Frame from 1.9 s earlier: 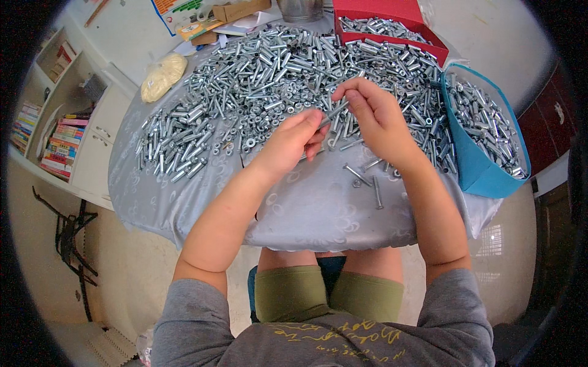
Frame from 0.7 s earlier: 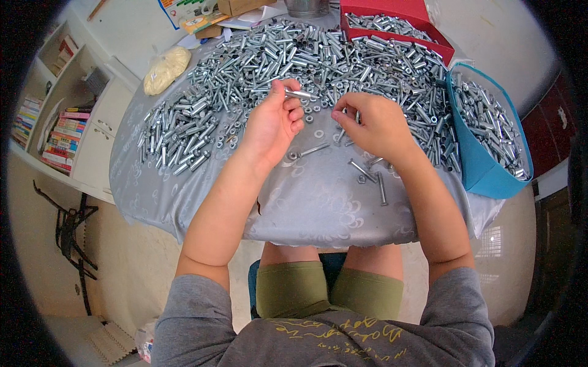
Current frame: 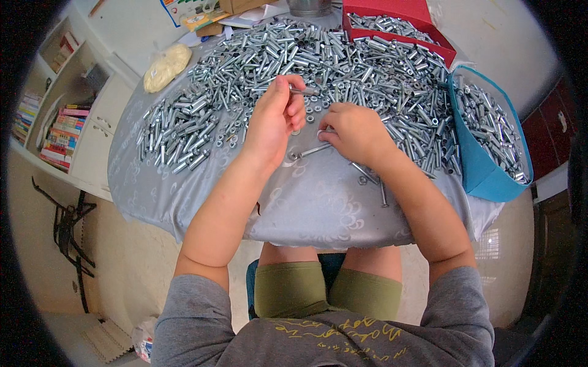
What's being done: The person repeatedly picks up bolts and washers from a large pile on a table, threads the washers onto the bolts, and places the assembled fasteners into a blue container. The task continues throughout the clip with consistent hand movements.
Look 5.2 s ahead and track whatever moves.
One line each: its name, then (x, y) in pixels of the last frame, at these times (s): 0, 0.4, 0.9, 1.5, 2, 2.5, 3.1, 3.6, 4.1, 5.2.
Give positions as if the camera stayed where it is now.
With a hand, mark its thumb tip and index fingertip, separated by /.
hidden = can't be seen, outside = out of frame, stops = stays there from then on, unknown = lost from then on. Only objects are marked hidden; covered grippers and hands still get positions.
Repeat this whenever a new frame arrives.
steel bolt with sleeve: (302, 92) (310, 95) (312, 93) (313, 93) (315, 93) (315, 94) (315, 96) (315, 98) (283, 83) (258, 87)
small flat washer: (323, 131) (337, 91) (332, 99) (329, 100) (331, 93) (330, 96) (328, 97) hidden hidden hidden
right hand: (327, 137)/(325, 128) (341, 94)/(342, 92) (335, 101)/(337, 99) (333, 106)/(336, 103) (336, 103)/(331, 88) (337, 98)/(325, 90) (336, 101)/(326, 87) (330, 108)/(322, 96) (347, 116)/(346, 108) (352, 120)/(353, 112)

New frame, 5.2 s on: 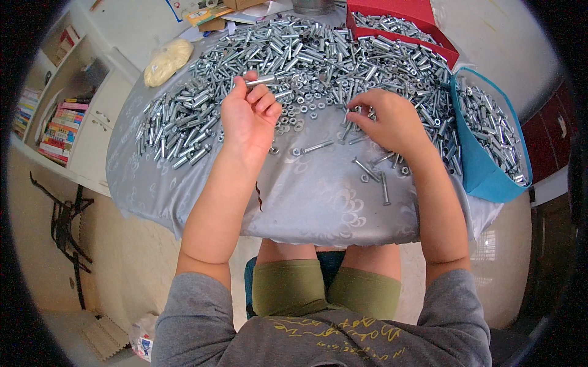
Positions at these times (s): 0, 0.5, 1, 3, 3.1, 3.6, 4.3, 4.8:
steel bolt with sleeve: (263, 82) (272, 81) (266, 79) (307, 87) (308, 86) (311, 87) (314, 92) (292, 87)
small lock washer: hidden hidden (287, 125) (329, 88) (329, 89) (327, 88) (329, 94) hidden
left hand: (240, 76)/(255, 76) (245, 76)/(262, 75) (241, 74)/(256, 74) (280, 72)/(297, 81) (282, 72)/(297, 81) (283, 74)/(301, 82) (289, 75)/(300, 88) (269, 77)/(282, 82)
right hand: (356, 117)/(358, 109) (293, 125)/(296, 120) (301, 127)/(294, 124) (334, 93)/(332, 81) (334, 93)/(333, 82) (332, 94)/(332, 87) (335, 99)/(332, 108) (319, 119)/(320, 111)

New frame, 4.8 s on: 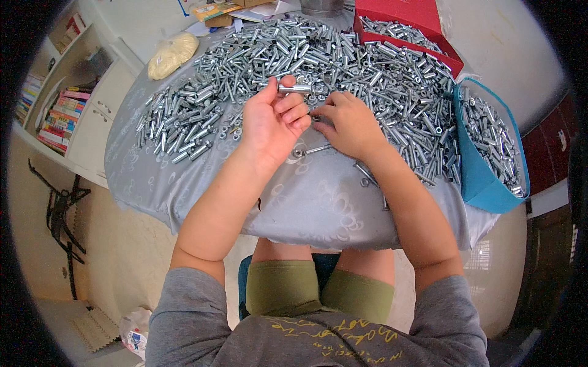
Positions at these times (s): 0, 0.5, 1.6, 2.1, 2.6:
steel bolt with sleeve: (296, 89) (300, 90) (314, 95) stops
steel hex nut: (314, 117) (334, 86) (333, 97) stops
left hand: (274, 78)/(286, 83) (280, 77)/(289, 85) (289, 80)/(301, 90) stops
right hand: (320, 122)/(322, 114) (337, 92)/(332, 83) (335, 95)/(332, 105) (332, 107)/(341, 104) (330, 110)/(343, 113)

